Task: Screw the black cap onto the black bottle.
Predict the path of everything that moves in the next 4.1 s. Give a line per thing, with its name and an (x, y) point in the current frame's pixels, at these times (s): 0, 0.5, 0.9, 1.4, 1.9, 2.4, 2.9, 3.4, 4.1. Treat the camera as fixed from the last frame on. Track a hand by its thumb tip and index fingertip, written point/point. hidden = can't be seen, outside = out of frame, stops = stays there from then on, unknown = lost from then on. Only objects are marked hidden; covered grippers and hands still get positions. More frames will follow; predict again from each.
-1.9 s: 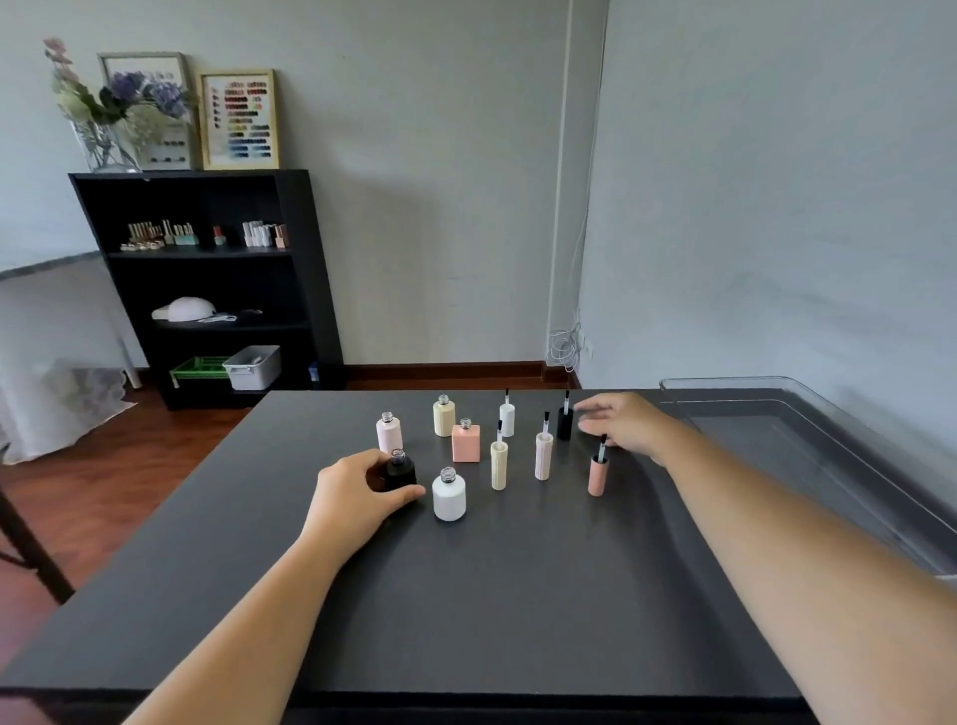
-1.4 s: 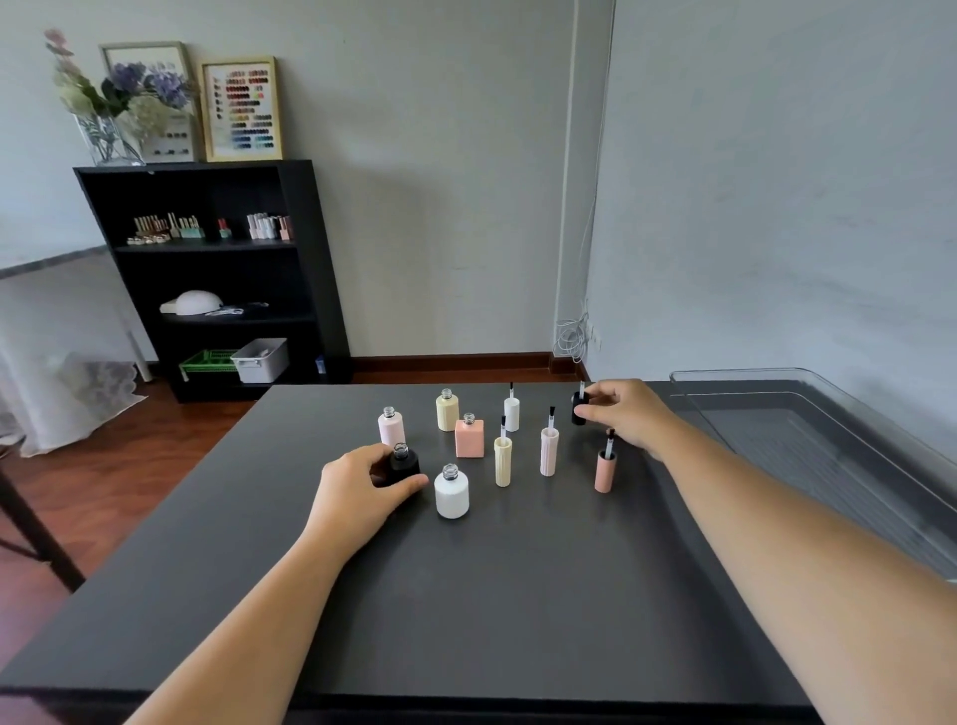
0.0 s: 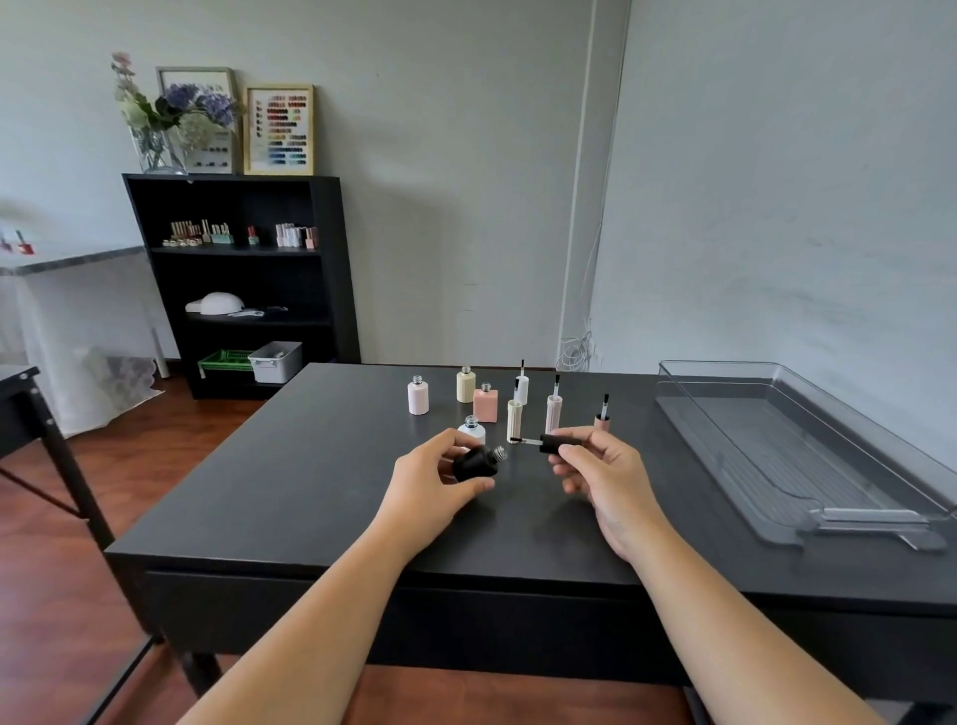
black brush cap: (558, 444) (545, 454) (514, 466) stops
right hand: (558, 449)/(548, 438) (547, 460)/(533, 449) (524, 455)/(524, 474) (525, 449)/(524, 464) (527, 456)/(528, 472) (525, 461)/(524, 461) (531, 452)/(532, 475) (517, 470)/(519, 463) (520, 474)/(517, 468)

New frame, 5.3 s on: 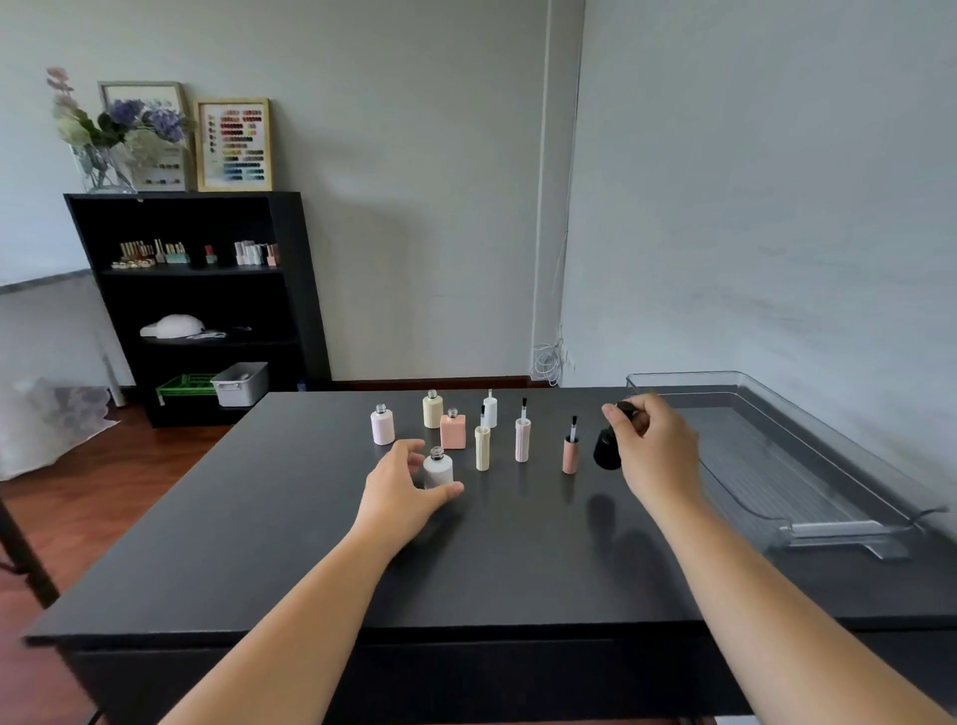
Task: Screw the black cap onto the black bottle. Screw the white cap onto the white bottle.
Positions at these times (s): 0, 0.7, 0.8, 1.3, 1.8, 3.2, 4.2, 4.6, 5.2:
black brush cap: (627, 414) hidden hidden hidden hidden (619, 436) stops
white nail polish bottle: (438, 469) (426, 459) (426, 461) (420, 457) (423, 458) (441, 497) (446, 504) stops
white brush cap: (490, 411) (490, 411) (490, 411) (490, 411) (484, 403) (532, 478) (507, 490) (491, 497) (490, 499)
left hand: (460, 484)/(425, 444) (446, 467)/(428, 453) (447, 469)/(429, 456) (445, 467)/(427, 455) (448, 466)/(428, 455) (465, 511)/(441, 484) (466, 523)/(462, 490) (471, 532)/(466, 496) (471, 531)/(466, 493)
right hand: (610, 405)/(618, 419) (576, 367)/(589, 364) (542, 358)/(551, 359) (487, 403)/(489, 393) (483, 407)/(486, 396) (517, 473)/(518, 471) (503, 496)/(501, 487) (501, 496)/(494, 486) (491, 490)/(497, 491)

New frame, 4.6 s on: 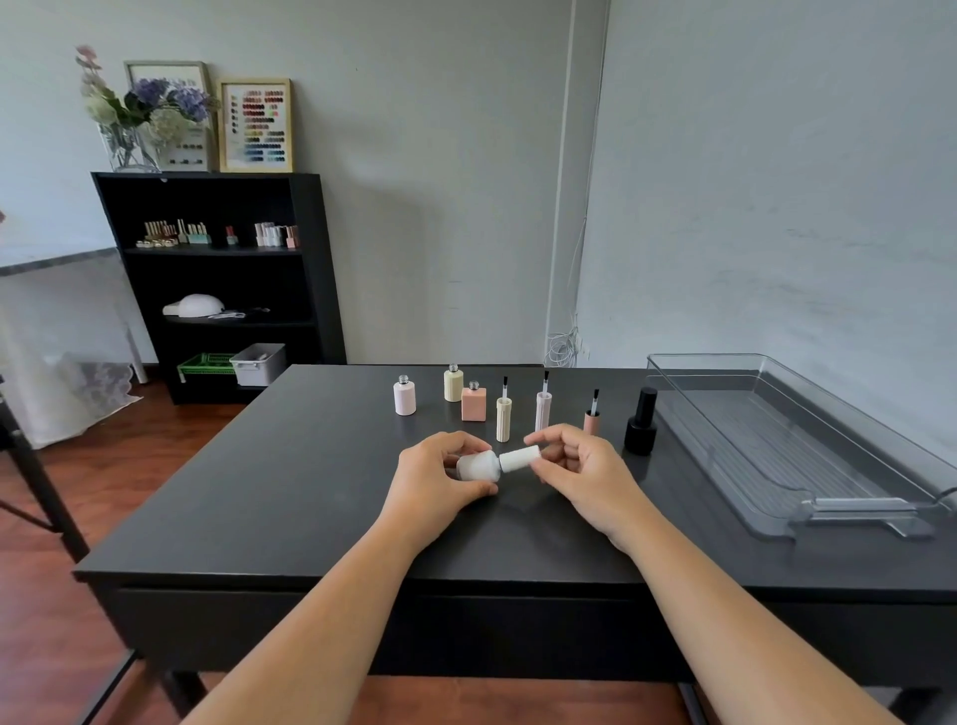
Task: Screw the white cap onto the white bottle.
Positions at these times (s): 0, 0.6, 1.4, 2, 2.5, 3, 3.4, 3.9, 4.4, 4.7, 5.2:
white nail polish bottle: (478, 466) (477, 466) (475, 466) (475, 467) (476, 466) (477, 468) (479, 470) (482, 471) (491, 468) (564, 386) (614, 364)
white brush cap: (519, 459) (517, 461) (516, 460) (516, 461) (512, 461) (513, 464) (516, 471) (520, 466) (527, 459) (592, 360) (619, 337)
left hand: (498, 492)/(495, 457) (499, 491)/(494, 454) (496, 489)/(491, 454) (496, 490)/(492, 454) (495, 490)/(493, 455) (497, 494)/(494, 455) (497, 495)/(496, 458) (502, 497)/(497, 457) (512, 494)/(504, 455) (492, 431)/(479, 397) (477, 411)/(463, 378)
right hand: (528, 459)/(522, 449) (519, 453)/(524, 454) (522, 462)/(525, 462) (519, 465)/(521, 458) (519, 454)/(521, 458) (519, 454)/(523, 470) (519, 457)/(518, 467) (519, 463)/(519, 470) (526, 455)/(521, 461) (593, 350)/(590, 360) (611, 336)/(614, 340)

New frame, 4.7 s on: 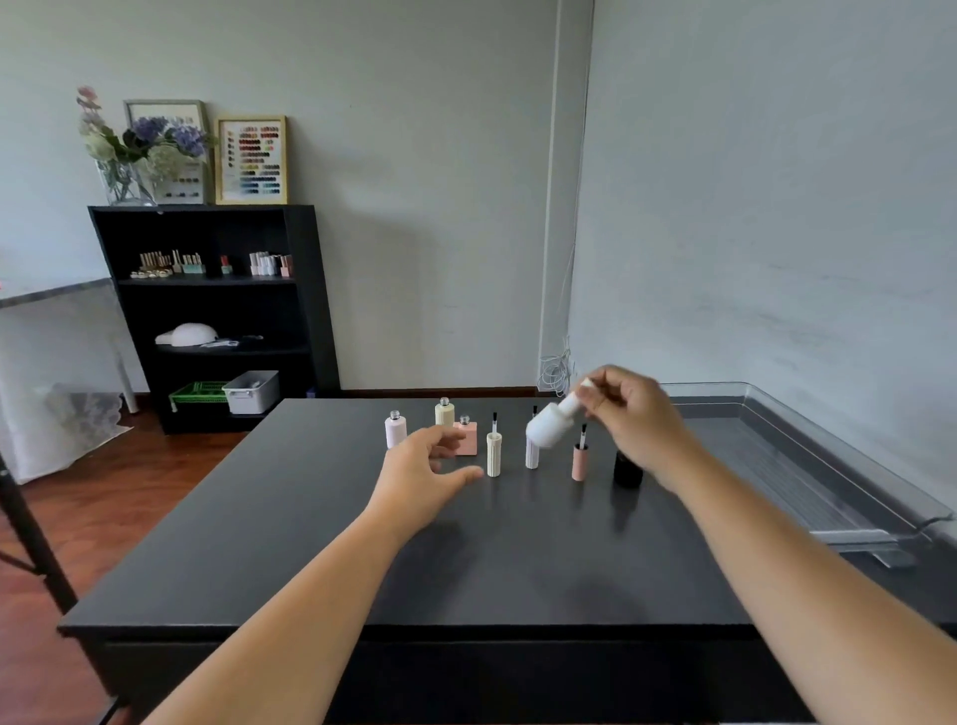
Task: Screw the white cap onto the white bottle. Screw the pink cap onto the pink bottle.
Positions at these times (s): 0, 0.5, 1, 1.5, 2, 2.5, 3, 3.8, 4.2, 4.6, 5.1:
white nail polish bottle: (549, 426) (600, 399) (602, 429) stops
white brush cap: (576, 399) (604, 370) (604, 400) stops
square pink nail polish bottle: (467, 438) (467, 438) (462, 442) (462, 455) (464, 479) (470, 476) (472, 480) (475, 485) stops
salmon pink brush cap: (579, 463) (579, 463) (579, 463) (579, 463) (579, 458) (543, 470) (548, 472) (545, 471) (533, 478) (517, 483) (518, 483)
left hand: (481, 470)/(467, 434) (467, 446)/(453, 412) (459, 446)/(453, 425) (459, 462)/(456, 440) (465, 489)/(463, 465) (475, 487)/(477, 459) (477, 493)/(482, 472) (476, 496)/(491, 482) (480, 497)/(493, 474) (487, 501)/(496, 481) (481, 500)/(492, 474)
right hand: (577, 388)/(574, 398) (597, 369)/(599, 373) (595, 401)/(600, 399) (573, 445)/(578, 438) (572, 458)/(576, 467) (538, 461)/(528, 481) (542, 471)/(545, 472) (549, 473)/(544, 468) (537, 478)/(532, 474) (524, 463)/(528, 489) (529, 469)/(526, 482)

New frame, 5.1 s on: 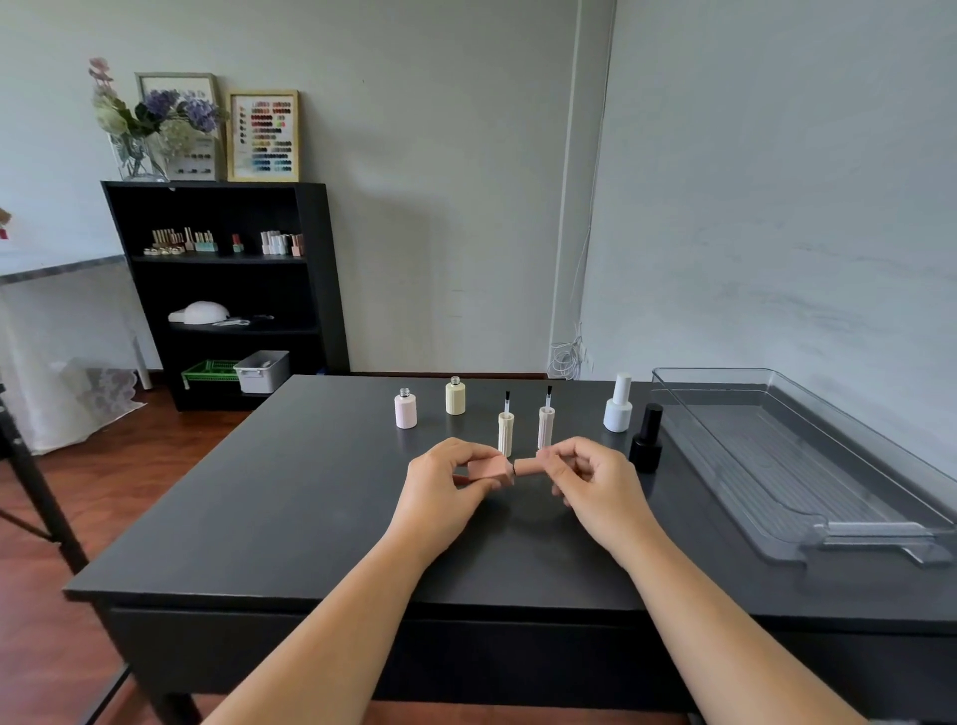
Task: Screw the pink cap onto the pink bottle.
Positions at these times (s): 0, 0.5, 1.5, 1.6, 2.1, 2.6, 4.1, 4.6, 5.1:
square pink nail polish bottle: (487, 469) (488, 470) (488, 472) (489, 472) (489, 471) (488, 471) (606, 408) (602, 429) (604, 430)
salmon pink brush cap: (531, 465) (533, 464) (531, 467) (529, 469) (527, 469) (531, 469) (612, 378) (605, 400) (609, 398)
left hand: (492, 481)/(504, 455) (491, 482)/(501, 454) (494, 486)/(501, 457) (496, 487)/(501, 457) (497, 487)/(503, 456) (496, 487)/(502, 455) (474, 431)/(445, 405) (477, 402)/(446, 385) (470, 404)/(461, 397)
right hand: (543, 451)/(539, 465) (540, 461)/(538, 465) (540, 460)/(535, 457) (540, 455)/(538, 476) (534, 452)/(536, 479) (535, 469)/(523, 465) (606, 370)/(608, 370) (595, 397)/(605, 398) (600, 350)/(612, 355)

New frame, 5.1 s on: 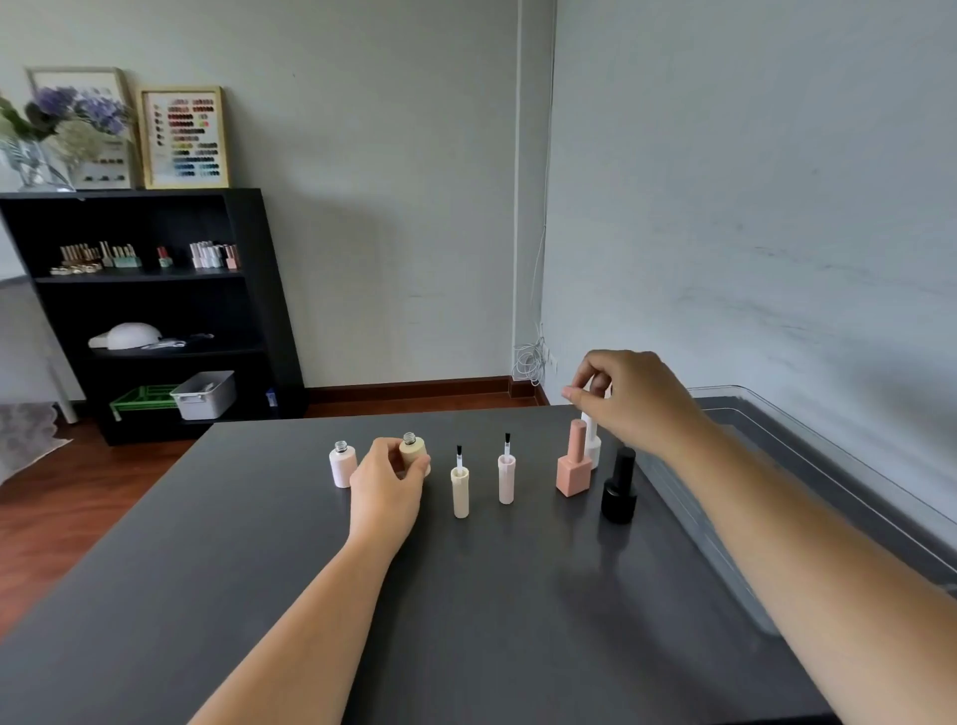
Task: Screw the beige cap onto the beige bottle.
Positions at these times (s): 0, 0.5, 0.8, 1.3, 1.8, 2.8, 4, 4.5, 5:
beige nail polish bottle: (414, 456) (398, 514) (399, 518) (407, 520) (398, 522) (404, 527) (416, 538) stops
beige brush cap: (461, 492) (461, 492) (461, 483) (475, 502) (489, 510) (487, 516) (464, 526) stops
left hand: (420, 453)/(410, 445) (413, 512)/(395, 502) (416, 516)/(396, 510) (423, 521)/(411, 508) (418, 530)/(410, 508) (424, 539)/(421, 516) (438, 555)/(434, 526) stops
right hand: (563, 390)/(576, 395) (454, 496)/(478, 466) (448, 489)/(463, 481) (478, 496)/(460, 505) (488, 508)/(479, 507) (488, 518)/(477, 514) (486, 501)/(489, 538) (479, 510)/(475, 521) (481, 517)/(474, 528)

